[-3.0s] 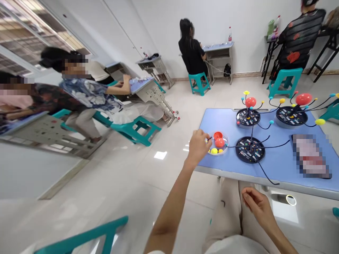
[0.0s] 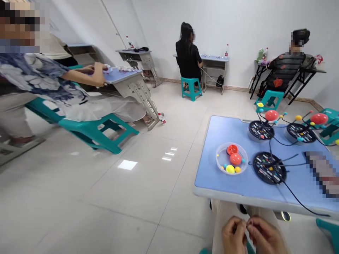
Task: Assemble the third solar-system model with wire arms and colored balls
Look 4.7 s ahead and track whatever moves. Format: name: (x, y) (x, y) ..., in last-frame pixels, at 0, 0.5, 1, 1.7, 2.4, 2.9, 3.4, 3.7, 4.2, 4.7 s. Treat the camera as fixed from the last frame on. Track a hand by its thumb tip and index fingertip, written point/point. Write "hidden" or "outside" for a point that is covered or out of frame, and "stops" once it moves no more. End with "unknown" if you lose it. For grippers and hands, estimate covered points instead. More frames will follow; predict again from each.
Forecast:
black plastic arm connector: hidden (269, 233) (296, 224) (298, 205) (300, 202) (309, 205) (315, 199) (331, 200) (306, 154) (278, 154)
short black wire arm: (247, 225) (297, 225) (315, 223) (313, 207) (311, 203) (317, 205) (322, 200) (338, 200) hidden hidden
left hand: (249, 219)/(249, 231) (278, 235)/(272, 227) (299, 228)/(300, 221) (305, 210)/(293, 195) (302, 208)/(299, 197) (303, 208)/(321, 204) (314, 205)/(328, 196) (315, 201)/(309, 183) (288, 156)/(279, 155) (285, 158)/(282, 156)
right hand: (253, 225)/(250, 231) (301, 228)/(290, 229) (325, 222)/(311, 224) (322, 203)/(311, 205) (317, 203)/(315, 209) (322, 204)/(321, 211) (323, 202)/(318, 202) outside/(333, 203) (315, 153)/(308, 156) (287, 153)/(279, 157)

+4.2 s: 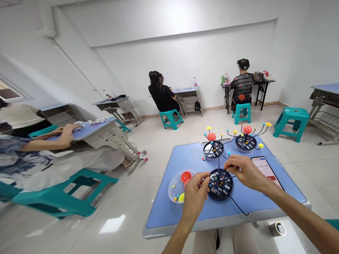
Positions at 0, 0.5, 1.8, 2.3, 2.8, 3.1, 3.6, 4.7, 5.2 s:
black plastic arm connector: (223, 170) (214, 174) hidden hidden hidden hidden hidden hidden hidden
black plastic arm connector: hidden hidden hidden hidden hidden (176, 170) (190, 165) (191, 169) (198, 168)
left hand: (211, 177)/(211, 175) (217, 176)/(218, 175) (179, 200)/(183, 194) (178, 195)/(182, 186) (177, 195)/(181, 192) (171, 196)/(175, 189) (181, 178)/(184, 167) (178, 173)/(180, 176) (183, 173)/(185, 171)
right hand: (230, 168)/(224, 172) (223, 170)/(217, 176) (205, 167)/(202, 173) (189, 181)/(187, 183) unknown

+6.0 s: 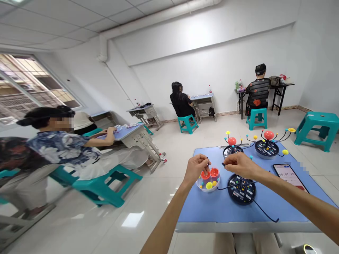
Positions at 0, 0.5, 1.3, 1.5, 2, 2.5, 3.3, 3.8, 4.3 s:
black plastic arm connector: (224, 164) (217, 175) (216, 172) (220, 171) (216, 186) (225, 187) (231, 183) (223, 192) (229, 199)
short black wire arm: (207, 167) (212, 177) (220, 176) (222, 176) (228, 176) (228, 183) (237, 178) (233, 190) (238, 197)
left hand: (209, 160)/(209, 162) (218, 178)/(218, 173) (215, 173)/(215, 170) (219, 173)/(219, 171) (215, 183)/(218, 177) (226, 181)/(227, 183) (230, 188)/(230, 182) (223, 193)/(224, 191) (229, 204)/(230, 195)
right hand: (227, 168)/(226, 170) (220, 177)/(219, 180) (216, 185)/(220, 188) (223, 178)/(224, 186) (234, 181)/(238, 181) (229, 185)/(233, 184) (237, 175)/(239, 183) (239, 184)/(239, 190) (242, 195)/(241, 202)

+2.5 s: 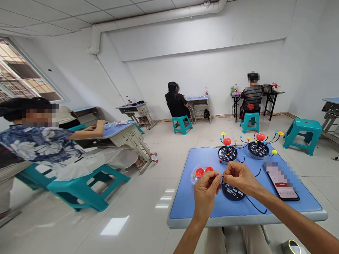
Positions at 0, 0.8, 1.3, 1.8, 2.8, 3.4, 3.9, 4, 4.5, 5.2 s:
black plastic arm connector: (220, 180) (226, 176) (219, 184) (224, 191) (226, 191) (231, 183) (226, 165) (228, 162) (233, 174) (232, 174)
short black wire arm: (224, 177) (231, 172) (228, 182) (232, 189) (233, 188) (236, 179) hidden hidden hidden hidden
left hand: (222, 175)/(222, 177) (225, 181)/(225, 176) (219, 185)/(220, 184) (224, 195)/(225, 188) (226, 194)/(226, 189) (229, 190)/(228, 180) (232, 168)/(230, 173) (231, 167)/(229, 172) (235, 167)/(232, 172) (235, 170)/(232, 175)
right hand: (224, 179)/(228, 178) (232, 168)/(233, 176) (233, 176)/(233, 183) (236, 186)/(235, 193) (235, 186)/(234, 195) (232, 179)/(235, 188) (228, 165)/(227, 168) (232, 164)/(230, 168) (238, 174)/(235, 175) (238, 175)/(237, 180)

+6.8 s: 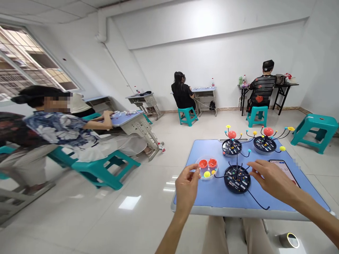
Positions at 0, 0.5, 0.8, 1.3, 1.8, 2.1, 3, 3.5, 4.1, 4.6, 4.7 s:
red plastic hemisphere: (203, 164) (204, 163) (204, 162) (199, 160) (185, 162) (190, 170) (215, 204) (220, 203) (219, 202) (222, 202) (223, 202)
red plastic hemisphere: (212, 163) (212, 163) (212, 163) (209, 164) (206, 149) (202, 150) (224, 197) (229, 198) (229, 197) (232, 197) (233, 197)
left hand: (201, 168)/(200, 166) (201, 166)/(205, 163) (203, 166)/(204, 164) (200, 161)/(202, 164) (186, 162)/(189, 164) (194, 174)/(189, 165) (220, 212)/(218, 192) (226, 213)/(227, 190) (222, 209)/(224, 185) (226, 210)/(229, 187) (226, 211)/(230, 187)

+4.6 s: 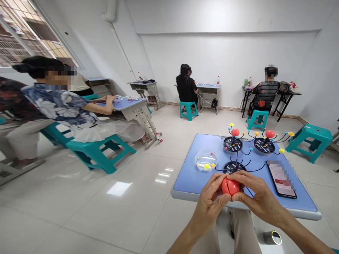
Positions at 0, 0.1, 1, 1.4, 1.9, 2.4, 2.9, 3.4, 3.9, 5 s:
red plastic hemisphere: (226, 187) (227, 187) (232, 189) (234, 190) (236, 190) (228, 189) (229, 187) (240, 189) (244, 191) (240, 163)
red plastic hemisphere: (234, 186) (234, 186) (237, 188) (239, 189) (241, 190) (229, 189) (231, 187) (243, 187) (249, 189) (247, 161)
left hand: (230, 194)/(233, 175) (230, 194)/(234, 175) (239, 196)/(235, 177) (245, 195)/(238, 179) (243, 196)/(237, 179) (232, 197)/(228, 178) (234, 196)/(226, 174) (246, 195)/(240, 176) (250, 196)/(247, 178) (230, 171)/(235, 166)
right hand: (233, 196)/(226, 181) (233, 196)/(226, 181) (236, 183)/(231, 190) (241, 181)/(242, 196) (243, 181)/(240, 197) (225, 197)/(232, 194) (231, 192)/(233, 191) (252, 186)/(243, 199) (251, 186)/(245, 196) (238, 164)/(241, 162)

